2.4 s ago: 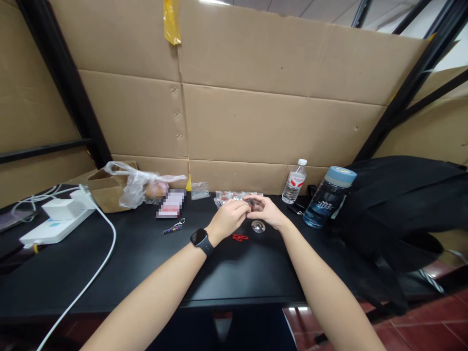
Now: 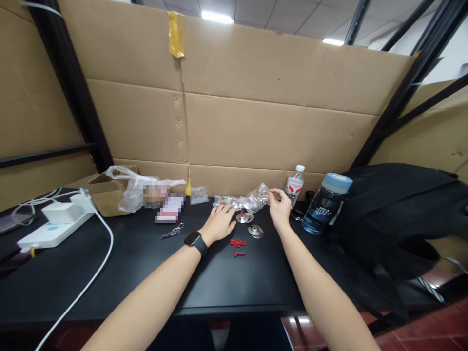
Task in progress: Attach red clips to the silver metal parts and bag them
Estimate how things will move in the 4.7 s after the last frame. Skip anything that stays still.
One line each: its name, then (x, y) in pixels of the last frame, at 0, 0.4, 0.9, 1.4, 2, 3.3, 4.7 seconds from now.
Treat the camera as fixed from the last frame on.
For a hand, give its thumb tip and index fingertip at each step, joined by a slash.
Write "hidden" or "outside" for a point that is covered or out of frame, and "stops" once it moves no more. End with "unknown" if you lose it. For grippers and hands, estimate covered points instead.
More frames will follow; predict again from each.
silver metal disc: (245, 216) (245, 216) (245, 216) (245, 217) (243, 207) (255, 229) (259, 235)
small clear plastic bag: (257, 198) (248, 202) (199, 190) (198, 192) stops
left hand: (235, 221)/(239, 211) (239, 216)/(250, 209) (201, 200)/(207, 190) (208, 205)/(210, 198) (239, 214)/(240, 214) (245, 245)/(242, 237) (241, 230)/(243, 231)
right hand: (272, 192)/(270, 192) (258, 195)/(257, 195) (249, 206)/(248, 203) (242, 225)/(240, 211) (240, 217)/(242, 202) (256, 239)/(251, 229) (246, 230)/(243, 226)

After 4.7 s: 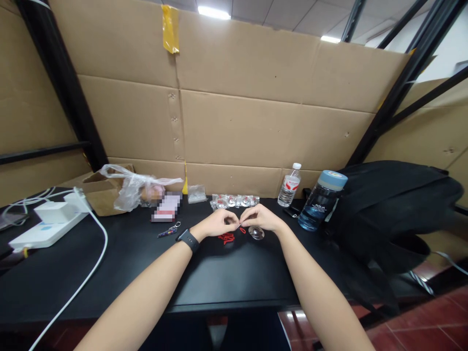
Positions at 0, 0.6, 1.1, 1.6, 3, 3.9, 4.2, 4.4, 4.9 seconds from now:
silver metal disc: (241, 222) (239, 226) (255, 229) stops
small clear plastic bag: hidden hidden hidden hidden (240, 208) (260, 208) (261, 206) (269, 208) (269, 208)
small red clip: (242, 230) (235, 233) (229, 235) hidden hidden hidden hidden hidden hidden
left hand: (238, 228)/(240, 229) (235, 231)/(237, 231) (225, 233)/(227, 233) (219, 213)/(222, 202) (232, 219)/(231, 201) (232, 220)/(237, 213) (234, 218)/(236, 216) (228, 216)/(233, 213) (232, 214)/(233, 212)
right hand: (243, 227)/(240, 224) (244, 224)/(239, 224) (256, 224)/(253, 223) (256, 233)/(252, 225) (242, 207)/(243, 211) (269, 200)/(270, 198) (252, 209)/(251, 204) (238, 224)/(234, 213) (238, 216)/(239, 202)

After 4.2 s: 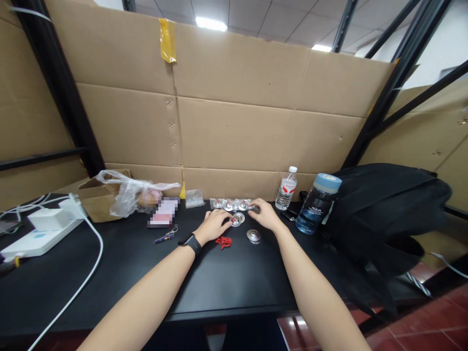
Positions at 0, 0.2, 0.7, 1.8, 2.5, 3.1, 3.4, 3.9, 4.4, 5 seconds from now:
silver metal disc: (237, 218) (236, 221) (238, 211) (253, 236) (256, 238) (248, 235) (248, 235) (248, 235) (248, 235) hidden
silver metal disc: hidden hidden hidden (240, 219) (240, 219) (240, 219) (236, 217) (235, 213) (239, 225) (247, 232)
small red clip: hidden hidden (237, 211) (225, 242) hidden hidden hidden hidden hidden hidden
small red clip: hidden hidden hidden (240, 219) (240, 219) (240, 219) (236, 216) hidden hidden (224, 239)
left hand: (231, 222)/(233, 220) (225, 220)/(231, 217) (229, 218)/(230, 216) (223, 238)/(225, 240) (226, 227)/(226, 230) (225, 221)/(228, 224) (232, 223)/(238, 220) (233, 215)/(233, 218) (229, 227)/(232, 226) (220, 237)/(226, 237)
right hand: (250, 212)/(248, 207) (236, 228)/(232, 217) (235, 220)/(236, 206) (255, 244)/(250, 233) (261, 247)/(252, 235) (244, 221)/(240, 214) (238, 218)/(236, 210) (232, 218)/(233, 213) (238, 235)/(235, 220) (251, 239)/(244, 228)

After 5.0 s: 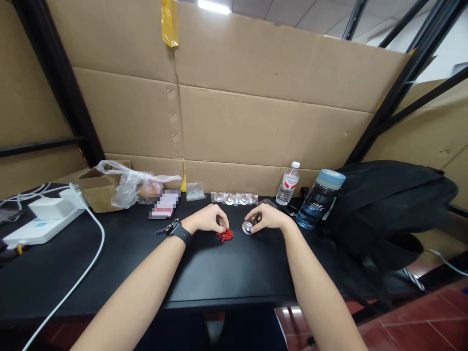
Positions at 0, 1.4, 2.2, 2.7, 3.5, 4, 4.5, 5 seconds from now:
small clear plastic bag: (267, 203) (234, 205) (233, 199) (195, 183) (195, 189) stops
small clear plastic bag: hidden hidden hidden hidden (224, 197) (223, 196) (229, 206) (238, 207)
left hand: (221, 230)/(227, 231) (237, 215)/(239, 201) (232, 210)/(236, 209) (200, 192)/(204, 192) (206, 201)/(205, 195) (209, 198)/(210, 194) (222, 206)/(223, 197) (223, 215)/(226, 206)
right hand: (252, 233)/(245, 222) (243, 211)/(240, 211) (241, 209)/(237, 202) (244, 206)/(240, 199) (230, 207)/(228, 198) (230, 202)/(228, 194) (237, 201)/(232, 203) (243, 198)/(239, 199)

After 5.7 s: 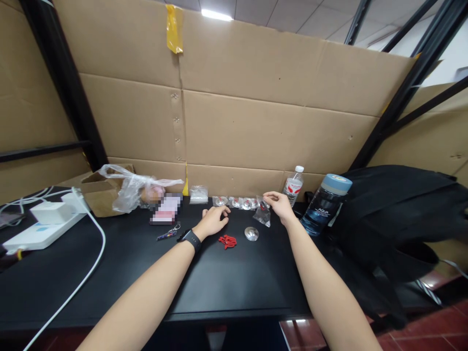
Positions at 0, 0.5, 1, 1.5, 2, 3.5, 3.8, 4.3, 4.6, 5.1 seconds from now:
silver metal disc: hidden (259, 224) (259, 224) (259, 224) (259, 222) (245, 212) (248, 218) (251, 233) stops
silver metal disc: hidden hidden hidden hidden hidden hidden hidden hidden (264, 220) (249, 213)
small clear plastic bag: (263, 212) (260, 198) (243, 203) (219, 192) (198, 195) stops
small red clip: hidden hidden hidden hidden hidden (240, 214) (238, 224) (232, 241) hidden hidden
left hand: (226, 219)/(229, 214) (228, 217)/(232, 208) (240, 215)/(245, 215) (220, 202)/(226, 199) (206, 207)/(206, 202) (238, 218)/(237, 207) (232, 225)/(237, 222) (228, 240)/(236, 242) (231, 230)/(236, 232) (237, 218)/(243, 214)
right hand: (263, 198)/(263, 197) (272, 189)/(271, 188) (249, 198)/(251, 194) (245, 203)/(246, 191) (266, 226)/(252, 214) (240, 220)/(236, 211) (250, 230)/(244, 222) (253, 242)/(247, 230) (265, 229)/(257, 217) (249, 214)/(246, 206)

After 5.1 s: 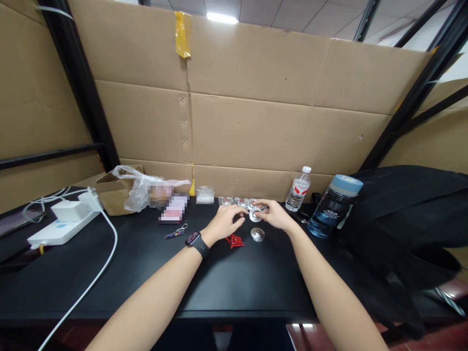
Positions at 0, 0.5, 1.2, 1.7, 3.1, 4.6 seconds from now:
silver metal disc: (255, 214) (248, 210) (252, 215) (257, 231) stops
small red clip: hidden (244, 212) (244, 218) (236, 238) hidden hidden
left hand: (243, 218)/(249, 215) (244, 215)/(244, 215) (238, 219)/(241, 218) (230, 238)/(239, 238) (230, 225)/(235, 225) (238, 216)/(246, 206)
right hand: (255, 215)/(252, 206) (242, 221)/(239, 208) (245, 227)/(242, 211) (259, 243)/(252, 228) (255, 209)/(254, 209) (269, 192)/(267, 191)

